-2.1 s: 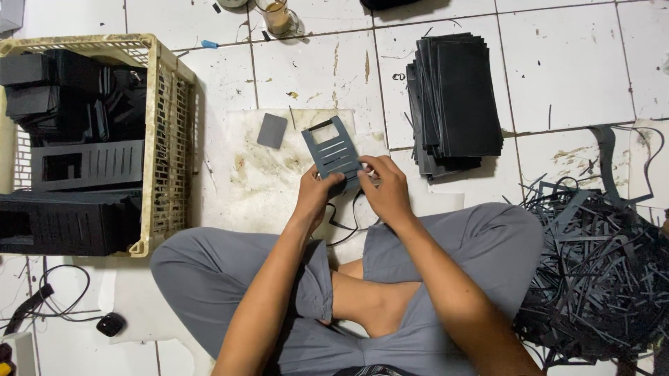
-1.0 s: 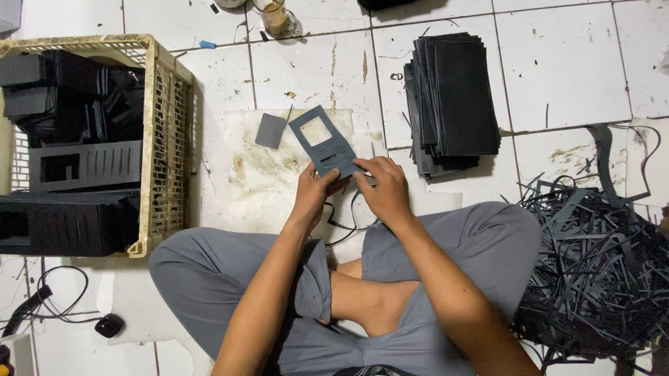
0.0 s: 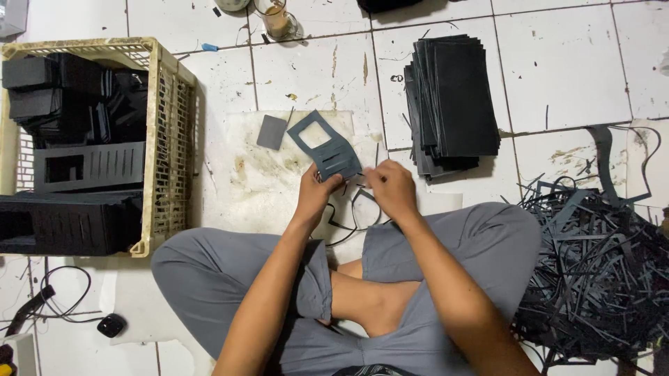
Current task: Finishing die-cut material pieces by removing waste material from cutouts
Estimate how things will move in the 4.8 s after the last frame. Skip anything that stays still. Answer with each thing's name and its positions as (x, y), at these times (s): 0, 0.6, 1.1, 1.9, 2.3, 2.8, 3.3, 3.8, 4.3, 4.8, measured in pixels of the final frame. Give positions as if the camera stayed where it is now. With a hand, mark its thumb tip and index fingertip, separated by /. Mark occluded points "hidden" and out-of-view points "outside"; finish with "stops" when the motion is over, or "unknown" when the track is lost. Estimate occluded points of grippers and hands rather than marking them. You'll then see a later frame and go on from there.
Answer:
dark slotted panel with window: (327, 149) (348, 165) (337, 176) (248, 163) (244, 167) (232, 166) stops
bunch of long dark waste strips: (349, 217) (349, 217) (349, 217) (349, 217) (349, 217) (349, 217) (349, 217) (340, 215) (348, 213) (349, 203)
left hand: (341, 176)/(337, 164) (334, 177)/(334, 167) (322, 171)/(323, 161) (227, 183)/(218, 178) (222, 182)/(213, 178) (258, 165)/(259, 150) (257, 170)/(258, 161) (326, 251)/(316, 199) (321, 230)/(325, 203) (331, 216)/(330, 187)
right hand: (368, 175)/(371, 189) (363, 179)/(367, 156) (353, 177)/(346, 171) (258, 164)/(254, 146) (271, 160)/(257, 149) (289, 131)/(289, 135) (299, 139)/(300, 140) (354, 204)/(348, 168) (376, 239)/(371, 197) (373, 212)/(364, 194)

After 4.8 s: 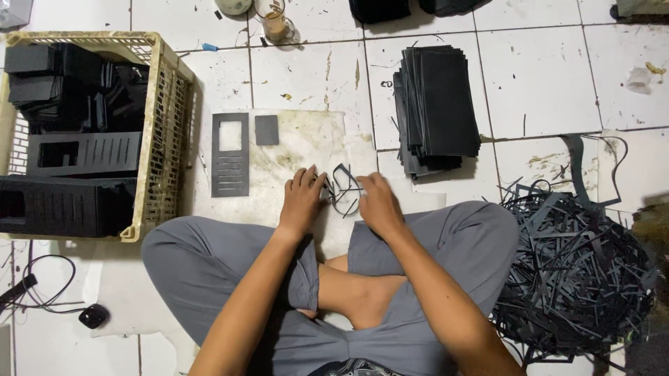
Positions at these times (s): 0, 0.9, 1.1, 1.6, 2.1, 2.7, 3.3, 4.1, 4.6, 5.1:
bunch of long dark waste strips: (343, 191) (350, 198) (438, 218) hidden hidden hidden hidden hidden hidden hidden
few short dark waste slivers: hidden hidden (345, 189) (345, 189) (345, 189) (341, 196) (427, 231) hidden hidden hidden
dark slotted panel with window: (446, 104) (446, 104) (446, 104) (446, 104) (446, 104) (446, 104) (446, 104) (446, 104) (435, 103) (434, 122)
left hand: (325, 203)/(325, 174) (349, 210)/(348, 198) (422, 237)/(426, 225) (587, 312)/(612, 291) (400, 234)/(405, 222) (344, 200)/(343, 195) (446, 223)/(447, 223) (550, 265)/(539, 283) (455, 151)/(444, 135) (434, 151)/(436, 139)
right hand: (366, 199)/(358, 181) (356, 208)/(355, 195) (429, 234)/(428, 222) outside (505, 273)/(504, 267) (354, 197)/(352, 197) (449, 229)/(449, 219) (594, 302)/(599, 294) (467, 131)/(488, 119) (473, 133)/(483, 124)

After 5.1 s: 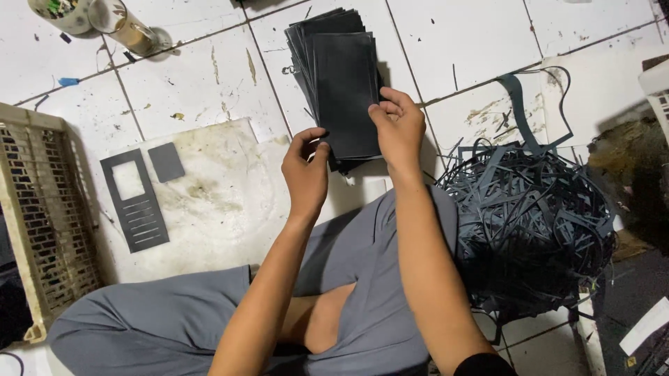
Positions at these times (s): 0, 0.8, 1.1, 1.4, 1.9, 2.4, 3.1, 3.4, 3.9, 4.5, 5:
dark slotted panel with window: (347, 96) (351, 102) (349, 102) (349, 110) (318, 181) (273, 205) (278, 200) (288, 205) (297, 205) (296, 202) (287, 212)
small dark rectangular cutout: hidden hidden hidden hidden hidden hidden (267, 181) (282, 166) (195, 159) (183, 157) (183, 157)
left hand: (325, 146)/(324, 131) (338, 152)/(325, 133) (337, 159)/(327, 139) (330, 164)/(320, 151) (262, 158)/(283, 164) (232, 201)/(243, 203) (238, 191)/(254, 194) (240, 193)/(255, 198) (239, 198)/(251, 197) (246, 195)/(261, 197) (233, 188)/(241, 192)
right hand: (372, 108)/(381, 93) (380, 118)/(387, 97) (376, 117)/(382, 99) (371, 127)/(377, 102) (324, 212)/(312, 181) (284, 226)/(272, 203) (253, 195)/(264, 190) (270, 179)/(271, 178) (176, 167)/(186, 155) (262, 176)/(260, 160) (256, 194)/(255, 191)

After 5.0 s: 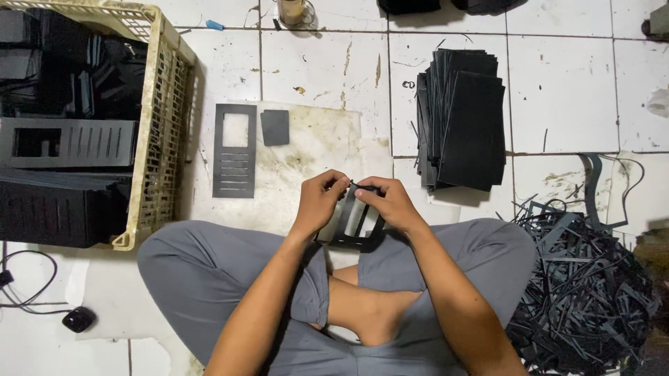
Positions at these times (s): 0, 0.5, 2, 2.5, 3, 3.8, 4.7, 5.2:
dark slotted panel with window: (352, 217) (356, 220) (338, 205) (345, 181) (317, 167) (335, 183) (357, 189) (354, 186)
thin dark rectangular waste border: hidden hidden (380, 199) (372, 175) (360, 192) (372, 209) stops
left hand: (344, 181)/(348, 187) (345, 183)/(350, 191) (315, 170)/(326, 176) (331, 171)/(334, 169) (310, 162)/(313, 167) (334, 177)/(328, 160) (349, 188)/(351, 186) (348, 184)/(348, 182)
right hand: (358, 194)/(355, 190) (357, 196)/(355, 196) (375, 174)/(369, 180) (361, 188)/(364, 207) (359, 207)/(356, 212) (375, 219)/(381, 195) (367, 198)/(366, 194) (365, 194)/(362, 197)

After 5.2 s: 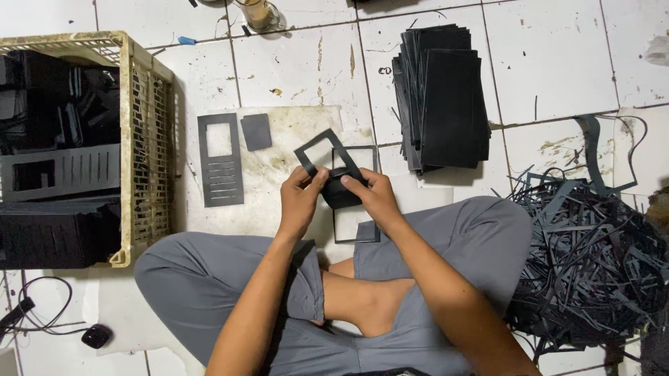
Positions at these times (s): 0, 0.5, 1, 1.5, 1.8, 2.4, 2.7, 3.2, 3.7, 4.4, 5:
dark slotted panel with window: (332, 172) (335, 175) (331, 178) (330, 173) (332, 175) (328, 173) (328, 172) (325, 171) (330, 167) (320, 163) (322, 166)
left hand: (325, 172)/(327, 170) (337, 180)/(332, 177) (335, 180)/(332, 178) (329, 173)/(326, 172) (337, 180)/(333, 179) (332, 179)/(329, 175) (330, 175)/(329, 179) (332, 174)/(332, 178) (337, 175)/(334, 182) (338, 176)/(332, 185) (338, 181)/(334, 188)
right hand: (344, 179)/(342, 182) (342, 182)/(342, 184) (339, 184)/(340, 188) (344, 184)/(341, 181) (339, 183)/(340, 186) (345, 184)/(342, 184) (343, 181)/(339, 181) (345, 186)/(344, 186) (348, 181)/(344, 181) (344, 179)/(344, 184) (347, 176)/(350, 155)

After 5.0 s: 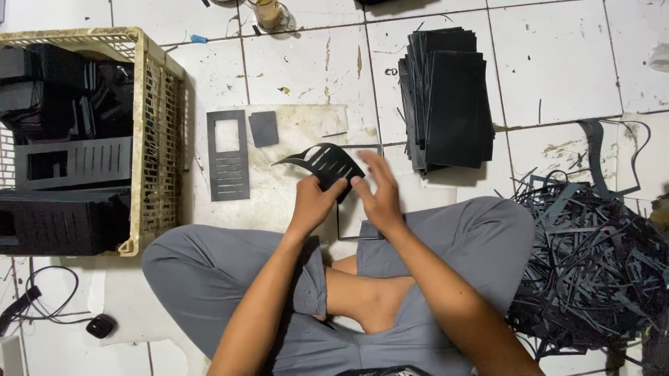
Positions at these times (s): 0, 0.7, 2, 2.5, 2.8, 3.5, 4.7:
dark slotted panel with window: (328, 166) (311, 185) (331, 178) (326, 168) (325, 170) (328, 166) (324, 163)
left hand: (343, 181)/(339, 187) (303, 178)/(311, 204) (316, 167)/(327, 164) (326, 172)/(327, 164) (333, 178)/(328, 164) (336, 181)/(335, 167) (335, 175)/(329, 170)
right hand: (353, 176)/(356, 155) (354, 172)/(354, 170) (347, 174)/(347, 155) (349, 173)/(347, 155) (342, 171)/(340, 160) (343, 171)/(341, 168) (353, 172)/(349, 164)

